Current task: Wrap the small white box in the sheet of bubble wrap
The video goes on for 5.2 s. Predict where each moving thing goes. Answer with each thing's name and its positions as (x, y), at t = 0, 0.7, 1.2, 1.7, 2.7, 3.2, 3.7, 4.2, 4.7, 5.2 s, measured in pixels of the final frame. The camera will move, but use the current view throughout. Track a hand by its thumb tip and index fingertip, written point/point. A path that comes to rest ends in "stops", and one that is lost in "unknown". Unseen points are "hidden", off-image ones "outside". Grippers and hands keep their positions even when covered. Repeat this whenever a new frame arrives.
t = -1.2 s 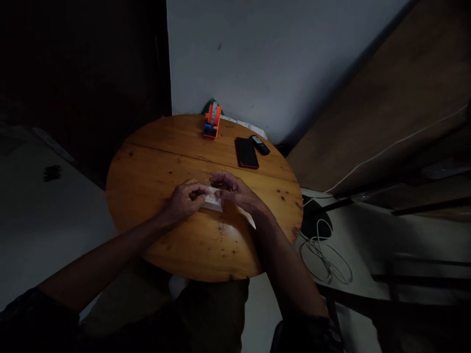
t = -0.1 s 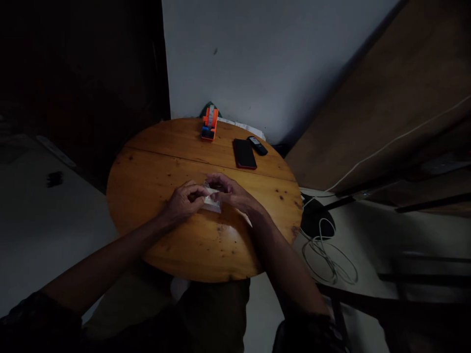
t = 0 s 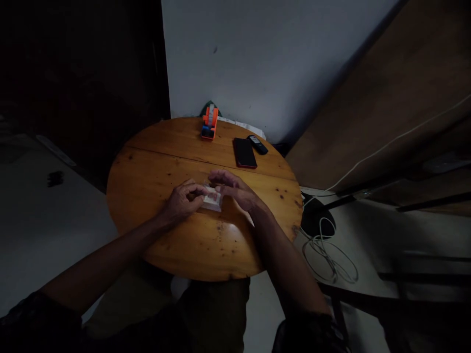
left hand: (202, 196)/(207, 195) (199, 192)/(203, 191) (200, 194)/(204, 192) (204, 198)/(207, 190) (203, 200)/(207, 178) (203, 199)/(206, 178) (203, 198)/(208, 191) stops
right hand: (216, 191)/(211, 174) (224, 183)/(223, 177) (220, 174)/(222, 182) (219, 173)/(220, 176) (214, 178)/(215, 182) (209, 189)/(211, 194) (210, 194)/(208, 196) (216, 189)/(211, 191) (212, 185)/(212, 182) (211, 192)/(210, 177)

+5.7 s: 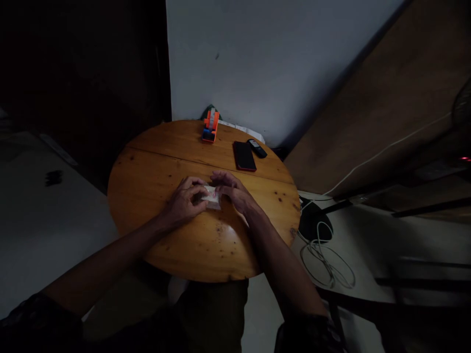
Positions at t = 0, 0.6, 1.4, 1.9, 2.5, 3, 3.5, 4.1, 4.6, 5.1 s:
small white box: (210, 198) (211, 198) (211, 197) (211, 198) (212, 199) (212, 204) (209, 211) (204, 213) (206, 211) (200, 198)
sheet of bubble wrap: (211, 198) (211, 198) (211, 196) (211, 198) (212, 198) (212, 197) (214, 199) (207, 198) (207, 200) (200, 188)
left hand: (203, 200)/(207, 196) (204, 200)/(207, 196) (200, 196)/(203, 192) (198, 194)/(201, 191) (200, 198)/(204, 190) (205, 198)/(203, 179) (209, 197)/(211, 188) (203, 193)/(209, 178) (200, 188)/(210, 180) (192, 181)/(188, 167)
right hand: (216, 191)/(214, 174) (211, 193)/(210, 177) (219, 180)/(218, 173) (217, 196)/(215, 188) (211, 188)/(212, 193) (228, 172)/(228, 176) (235, 166)/(235, 172) (218, 181)/(221, 169) (207, 186)/(216, 187) (225, 172)/(226, 178)

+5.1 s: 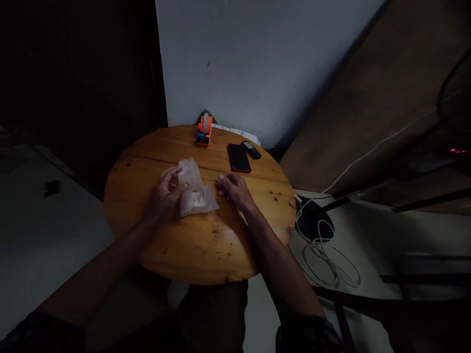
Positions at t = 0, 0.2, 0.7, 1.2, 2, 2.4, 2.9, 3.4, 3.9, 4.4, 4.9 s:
sheet of bubble wrap: (195, 191) (196, 191) (199, 191) (195, 192) (197, 185) (199, 185) (198, 186) (197, 185) (201, 184) (194, 200) (192, 196)
left hand: (186, 185)/(183, 171) (193, 191)/(189, 176) (192, 200)/(193, 173) (182, 187)/(180, 176) (175, 179)/(172, 175) (177, 182)/(176, 176) (188, 176)/(192, 175) unknown
right hand: (219, 174)/(221, 180) (215, 176)/(218, 174) (207, 183)/(195, 183) (207, 183)/(206, 190) (226, 186)/(221, 183) (224, 185)/(222, 183) (221, 182)/(219, 184) (227, 184)/(224, 186) stops

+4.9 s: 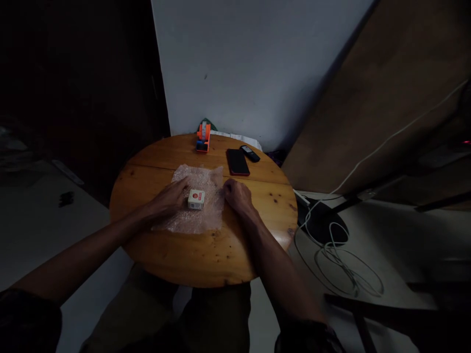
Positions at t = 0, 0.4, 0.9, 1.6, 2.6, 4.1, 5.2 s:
smartphone in red case: (238, 163) (238, 163) (238, 163) (242, 172) (229, 264) (206, 268) (220, 267)
left hand: (185, 193)/(193, 182) (181, 195)/(187, 181) (224, 233)/(230, 224) (235, 236)/(237, 216) (209, 238)/(237, 247) (193, 243)/(213, 246) (205, 243)/(229, 267)
right hand: (227, 187)/(224, 188) (232, 184)/(230, 186) (240, 177)/(246, 170) (243, 180)/(251, 180) (249, 296)/(251, 265) (225, 318)/(209, 296) (233, 315)/(217, 306)

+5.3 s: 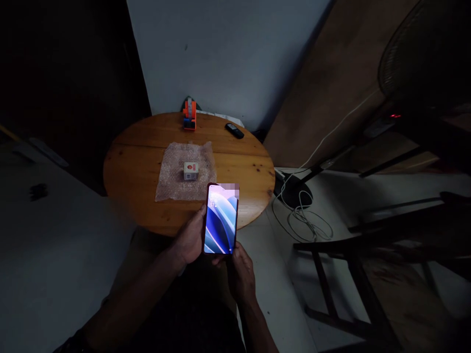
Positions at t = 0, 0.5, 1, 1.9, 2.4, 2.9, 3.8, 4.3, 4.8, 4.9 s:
small white box: (191, 172) (191, 172) (191, 172) (192, 169) (240, 169) (238, 167) (238, 167) (237, 167) (165, 175) (170, 169)
smartphone in red case: (222, 219) (249, 173) (223, 139) (219, 134) stops
left hand: (208, 202)/(227, 218) (216, 207)/(229, 209) (219, 212)/(232, 212) (185, 182)/(181, 154) (194, 198)/(194, 176) (193, 194)/(196, 177) (199, 193)/(201, 179) (202, 201)/(204, 181) stops
right hand: (234, 247)/(221, 248) (265, 183)/(256, 194) (235, 141)/(230, 144) (192, 178)/(189, 154) (242, 175)/(244, 165) (171, 171)/(171, 171) (204, 165)/(203, 157) (233, 170)/(241, 159) (169, 177)/(169, 173) (172, 171)/(172, 169)

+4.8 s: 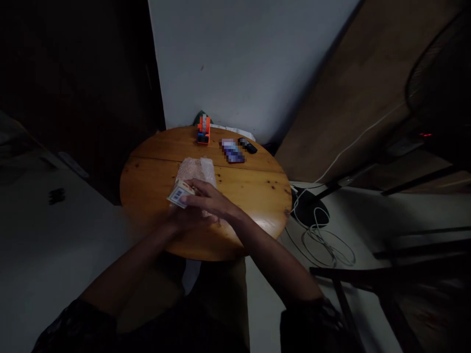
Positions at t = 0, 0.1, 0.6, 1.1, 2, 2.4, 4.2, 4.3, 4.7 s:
small white box: (181, 194) (185, 186) (215, 185) stops
sheet of bubble wrap: (197, 186) (198, 189) (206, 191) (207, 192) (206, 190) (206, 190) (212, 178) (213, 178) (211, 183)
left hand: (214, 217)/(217, 201) (214, 217)/(218, 200) (205, 210)/(208, 193) (199, 213)/(201, 188) (200, 213)/(201, 189) (196, 220)/(203, 201) (211, 182)/(207, 182) (211, 182)/(207, 182) (207, 186)/(205, 186)
right hand: (185, 196)/(184, 191) (187, 188)/(187, 186) (213, 191)/(214, 183) (214, 196)/(213, 177) (215, 197)/(215, 177) (223, 185)/(223, 172) (226, 184)/(228, 186) (226, 184)/(228, 186) (227, 189)/(227, 190)

